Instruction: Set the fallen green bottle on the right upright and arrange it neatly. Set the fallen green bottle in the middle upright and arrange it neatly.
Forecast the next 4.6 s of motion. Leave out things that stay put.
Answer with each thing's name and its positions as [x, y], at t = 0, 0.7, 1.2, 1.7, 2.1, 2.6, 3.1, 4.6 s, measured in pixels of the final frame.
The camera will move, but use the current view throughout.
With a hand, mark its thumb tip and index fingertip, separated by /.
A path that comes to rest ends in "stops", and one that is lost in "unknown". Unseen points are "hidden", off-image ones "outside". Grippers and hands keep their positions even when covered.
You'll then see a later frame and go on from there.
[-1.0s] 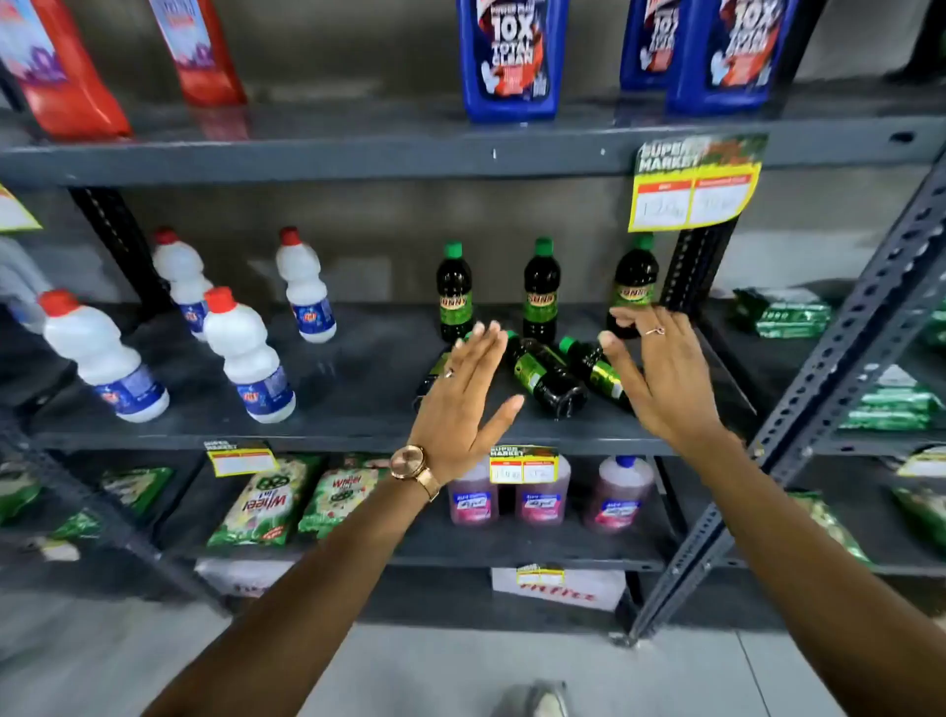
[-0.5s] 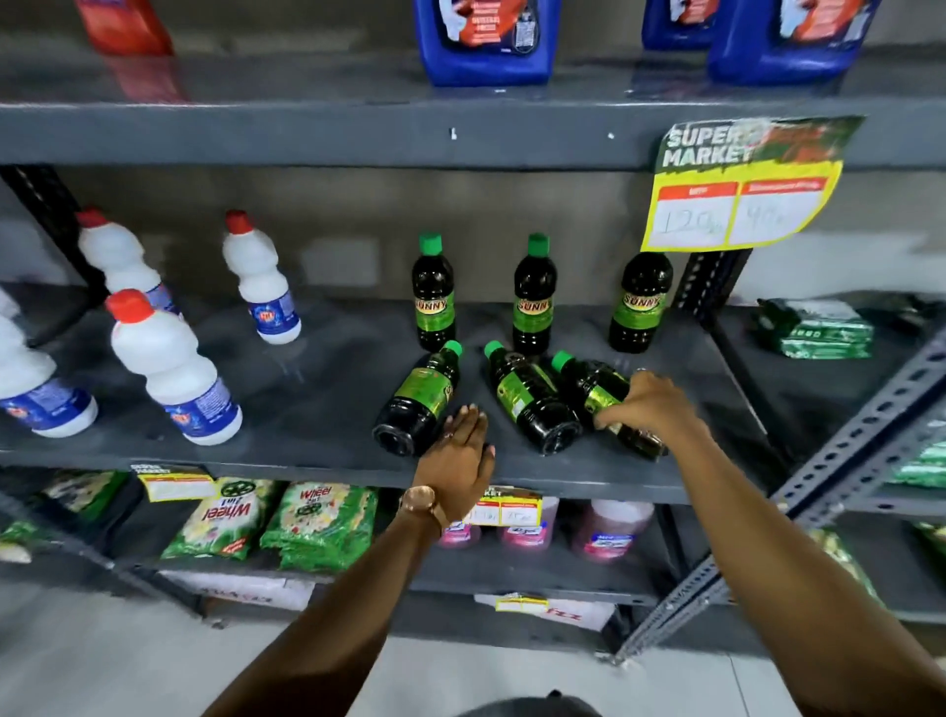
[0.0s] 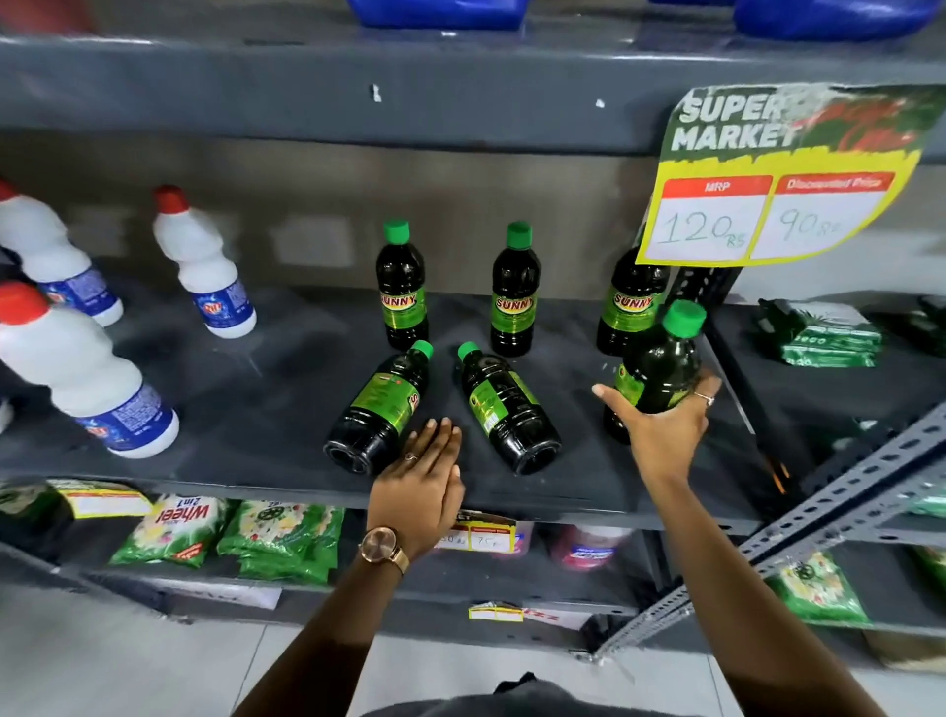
dark bottle with green cap and label: [655, 375] [652, 367] [656, 365] [675, 441] [679, 446] stops
dark bottle with green cap and label: [506, 408] [506, 408] [506, 408] [506, 408] [506, 408] [506, 408] [502, 410] [528, 361]
left hand: [452, 468]/[455, 435] [452, 467]/[455, 433] [452, 468]/[455, 432] [452, 465]/[454, 434] [452, 466]/[452, 433] [441, 486]/[462, 449] [308, 405]/[316, 380] [307, 402]/[317, 380]
right hand: [597, 386]/[677, 367] [602, 406]/[670, 374] [606, 408]/[666, 378] [618, 479]/[690, 442] [618, 488]/[691, 448] [596, 554]/[657, 512] [470, 402]/[507, 408] [478, 398]/[546, 379]

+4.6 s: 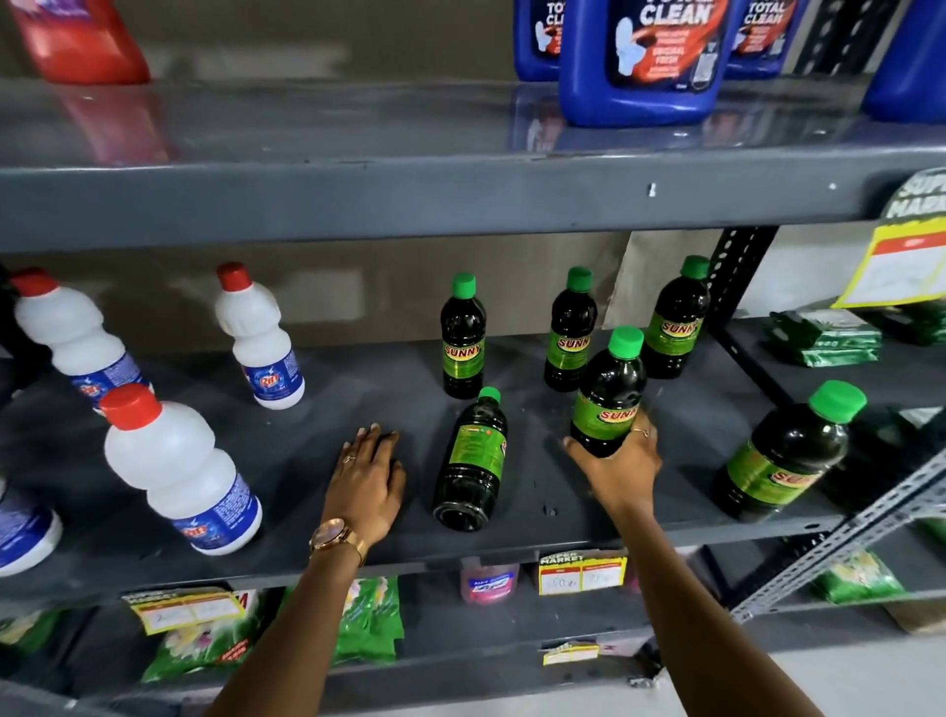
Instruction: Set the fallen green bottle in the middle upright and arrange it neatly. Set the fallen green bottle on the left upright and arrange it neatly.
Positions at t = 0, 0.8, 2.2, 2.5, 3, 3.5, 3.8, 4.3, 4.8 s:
dark bottle with green cap and label: [786, 455] [786, 455] [786, 455] [786, 455] [786, 455] [786, 455] [786, 455] [786, 455] [767, 451]
dark bottle with green cap and label: [608, 395] [644, 467] [646, 465] [646, 465] [646, 465] [646, 465] [646, 465] [646, 465] [635, 468]
dark bottle with green cap and label: [473, 461] [473, 461] [489, 397] [488, 392] [483, 413] [487, 475] [479, 471] stops
left hand: [396, 464]/[390, 440] [393, 464]/[389, 436] [408, 470]/[385, 427] [407, 470]/[385, 426] [407, 471]/[385, 427] [409, 472]/[387, 428] [409, 474]/[387, 431] [510, 565]/[464, 502] [675, 535]/[588, 460]
right hand: [563, 436]/[621, 409] [596, 513]/[649, 481] [458, 446]/[509, 393] [440, 443]/[499, 408] [455, 480]/[487, 440] [462, 557]/[500, 484] [458, 557]/[499, 475] [617, 565]/[645, 560] [732, 523]/[769, 468]

